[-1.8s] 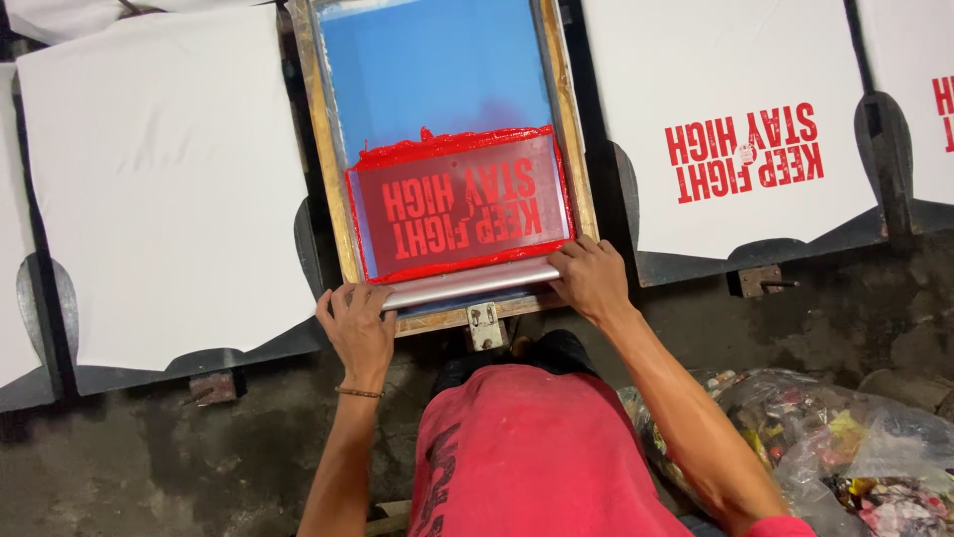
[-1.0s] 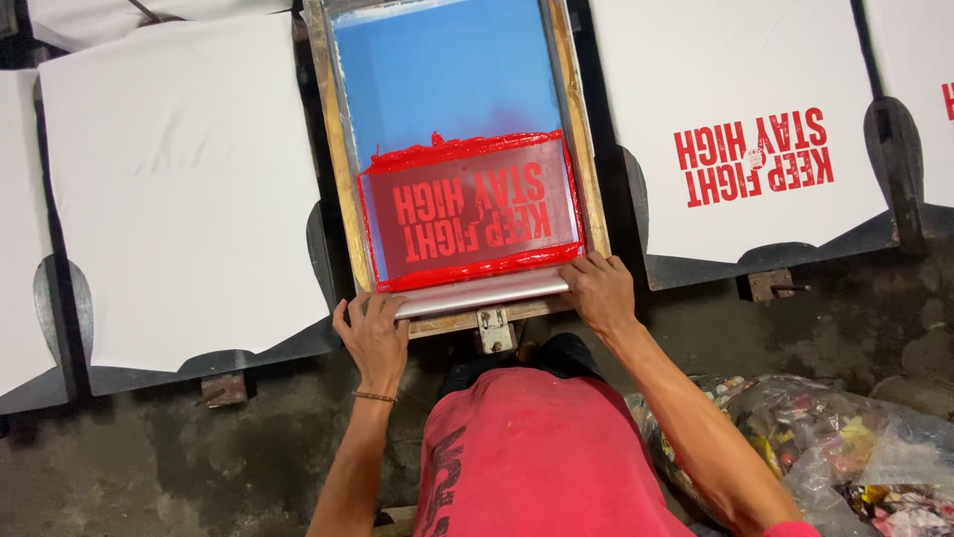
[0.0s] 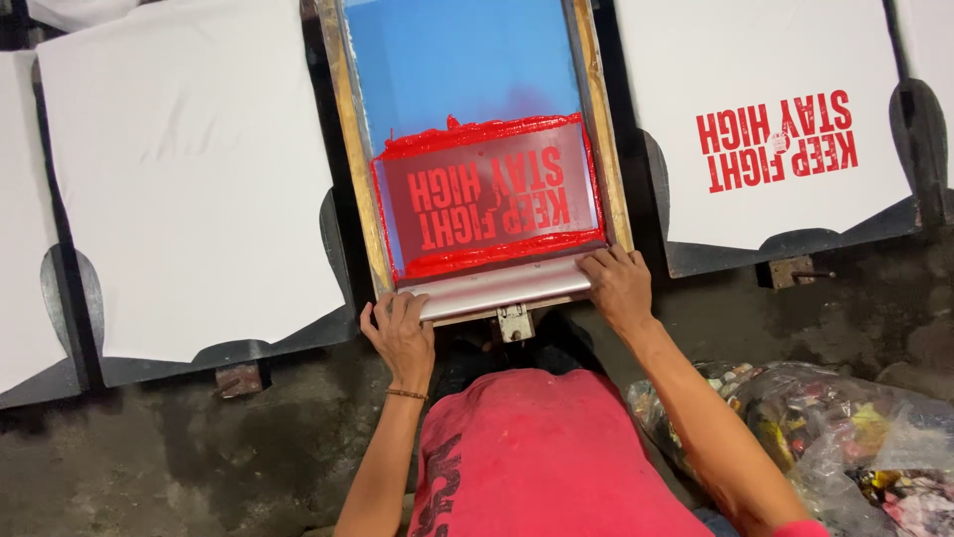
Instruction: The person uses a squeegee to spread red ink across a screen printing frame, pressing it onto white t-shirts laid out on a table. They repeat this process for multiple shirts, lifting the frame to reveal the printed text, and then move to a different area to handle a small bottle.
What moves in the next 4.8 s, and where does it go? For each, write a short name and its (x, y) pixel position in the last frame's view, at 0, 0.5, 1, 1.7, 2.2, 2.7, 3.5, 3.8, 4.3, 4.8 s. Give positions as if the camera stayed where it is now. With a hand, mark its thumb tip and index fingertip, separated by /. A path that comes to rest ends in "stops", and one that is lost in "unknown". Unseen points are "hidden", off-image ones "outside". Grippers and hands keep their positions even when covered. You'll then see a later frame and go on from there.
metal-handled squeegee: (504, 291) (481, 177) (482, 179) (492, 234) (479, 159) (495, 254) (474, 151) (484, 197) (499, 263) (473, 145)
left hand: (426, 307)/(421, 304) (404, 203)/(401, 199) (404, 215)/(402, 207) (414, 263)/(412, 258) (397, 198)/(396, 186) (412, 284)/(412, 275) (397, 192)/(397, 183) (405, 235)/(406, 224) (415, 294)/(419, 283) (395, 185)/(394, 171)
right hand: (582, 270)/(583, 268) (568, 181)/(575, 167) (559, 181)/(568, 179) (575, 240)/(585, 227) (551, 170)/(564, 163) (571, 249)/(583, 245) (551, 163)/(565, 150) (561, 200)/(574, 196) (576, 261)/(585, 249) (555, 159)/(566, 142)

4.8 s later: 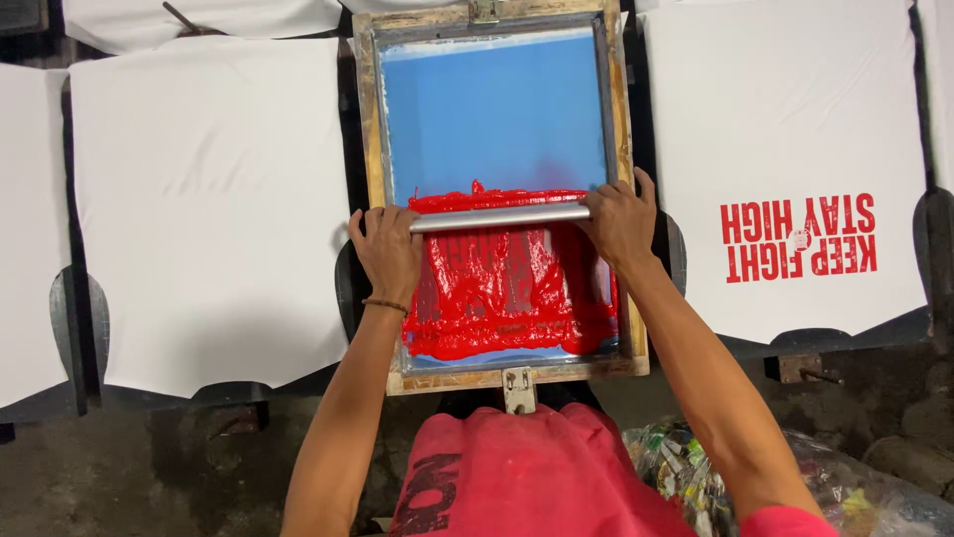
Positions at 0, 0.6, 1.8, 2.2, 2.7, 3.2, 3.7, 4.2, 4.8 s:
metal-handled squeegee: (499, 218) (503, 267) (513, 359) (193, 446) stops
wooden screen printing frame with blue mesh: (499, 194) (499, 194) (499, 194) (501, 187) (501, 194) (503, 193) (499, 207) (362, 215) (220, 253)
left hand: (415, 232)/(415, 220) (417, 281)/(419, 271) (465, 379)/(439, 363) (377, 298)/(370, 280) (375, 270)/(368, 258) (375, 266)/(367, 256) (363, 276)/(362, 269) (226, 278)/(249, 282) (114, 310)/(126, 315)
right hand: (575, 220)/(588, 206) (572, 268)/(585, 254) (589, 366)/(599, 343) (622, 281)/(622, 275) (634, 253)/(621, 243) (650, 253)/(622, 253) (651, 276)/(623, 271) (508, 280)/(490, 276) (336, 303)/(341, 299)

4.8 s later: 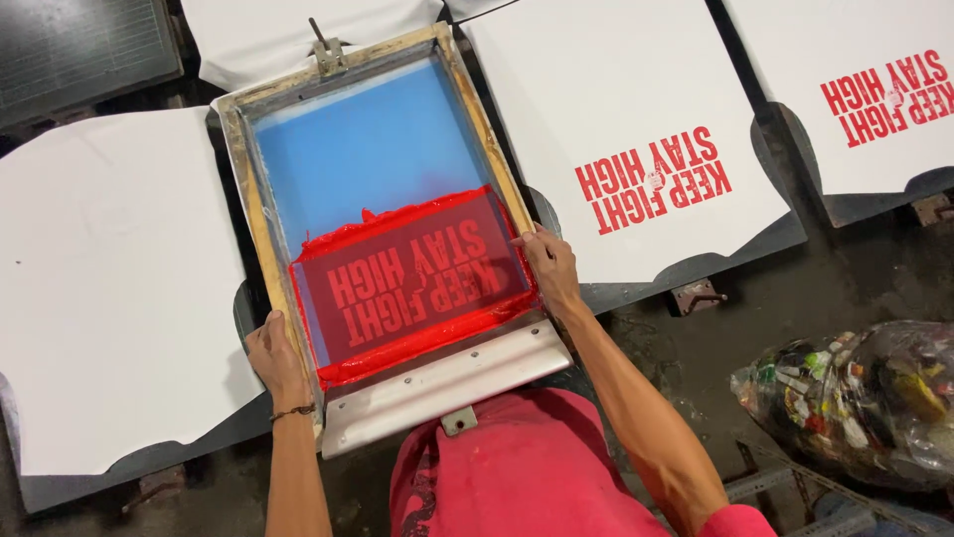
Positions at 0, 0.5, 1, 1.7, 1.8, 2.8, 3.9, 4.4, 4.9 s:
wooden screen printing frame with blue mesh: (388, 224) (382, 225) (385, 223) (495, 176) stops
left hand: (280, 314)/(283, 324) (283, 318)/(273, 312) (279, 320)/(253, 308) (574, 304)/(567, 283) (604, 308)/(598, 290) (621, 305)/(612, 292) (627, 299)/(624, 292) (626, 291)/(622, 303) (612, 280)/(616, 274)
right hand: (523, 231)/(509, 241) (510, 243)/(504, 249) (515, 268)/(512, 261) (627, 311)/(618, 301) (644, 306)/(634, 297) (681, 289)/(669, 282) (683, 286)/(672, 283) (689, 278)/(697, 270) (693, 271)/(691, 272)

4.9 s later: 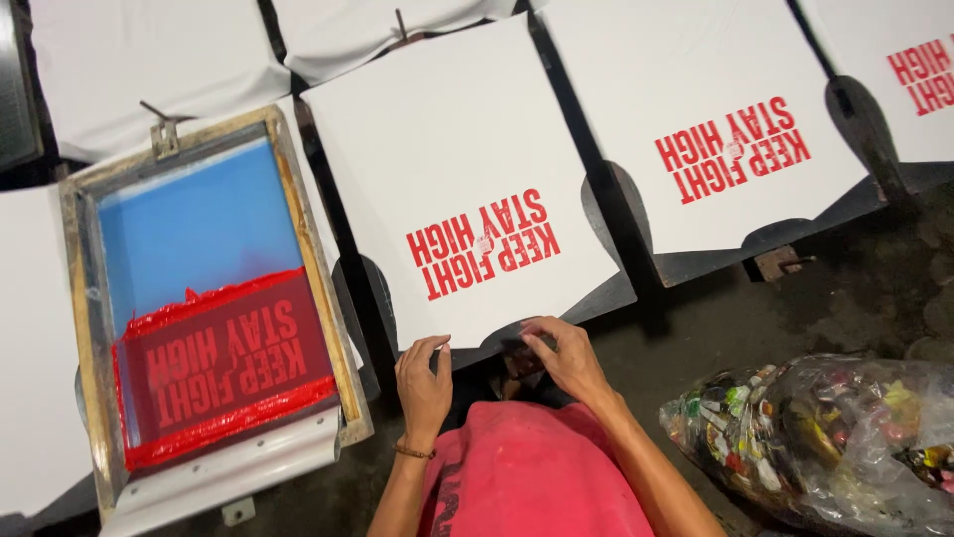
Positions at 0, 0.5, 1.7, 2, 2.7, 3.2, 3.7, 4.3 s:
left hand: (443, 347)/(451, 340) (470, 327)/(476, 319) (469, 336)/(462, 341) (442, 346)/(451, 362) (428, 375)/(437, 388) (431, 391)/(434, 384) (416, 391)/(425, 388) (307, 425)/(313, 410)
right hand: (524, 336)/(524, 337) (553, 321)/(544, 319) (541, 317)/(533, 320) (520, 333)/(508, 338) (506, 357)/(506, 357) (487, 363)/(482, 356) (473, 363)/(472, 357) (406, 372)/(406, 378)

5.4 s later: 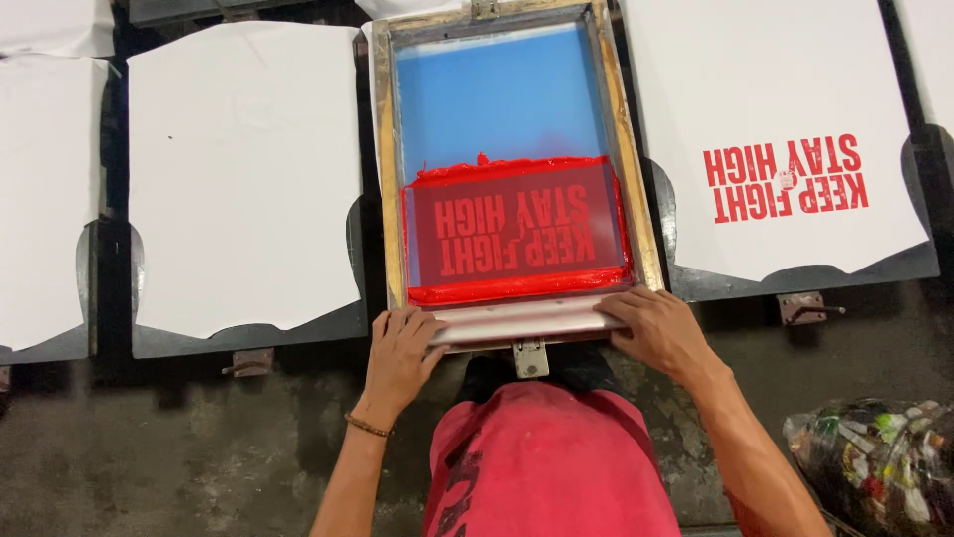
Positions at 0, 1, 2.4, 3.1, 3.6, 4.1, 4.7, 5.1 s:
left hand: (446, 348)/(444, 329) (437, 343)/(438, 323) (644, 301)/(654, 301) outside outside outside outside outside
right hand: (610, 332)/(604, 312) (607, 322)/(607, 306) (763, 324)/(750, 318) outside outside outside outside outside

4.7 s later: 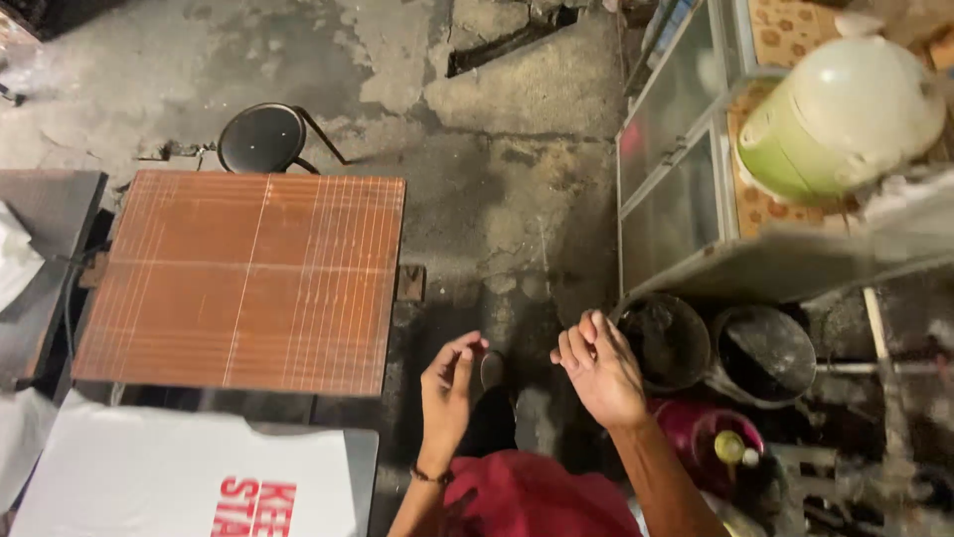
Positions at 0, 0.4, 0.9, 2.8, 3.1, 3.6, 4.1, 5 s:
left hand: (468, 350)/(480, 338) (461, 161)/(474, 160) (419, 2)/(430, 6) outside outside outside outside outside
right hand: (599, 313)/(591, 343) (558, 120)/(554, 150) outside outside outside outside outside outside

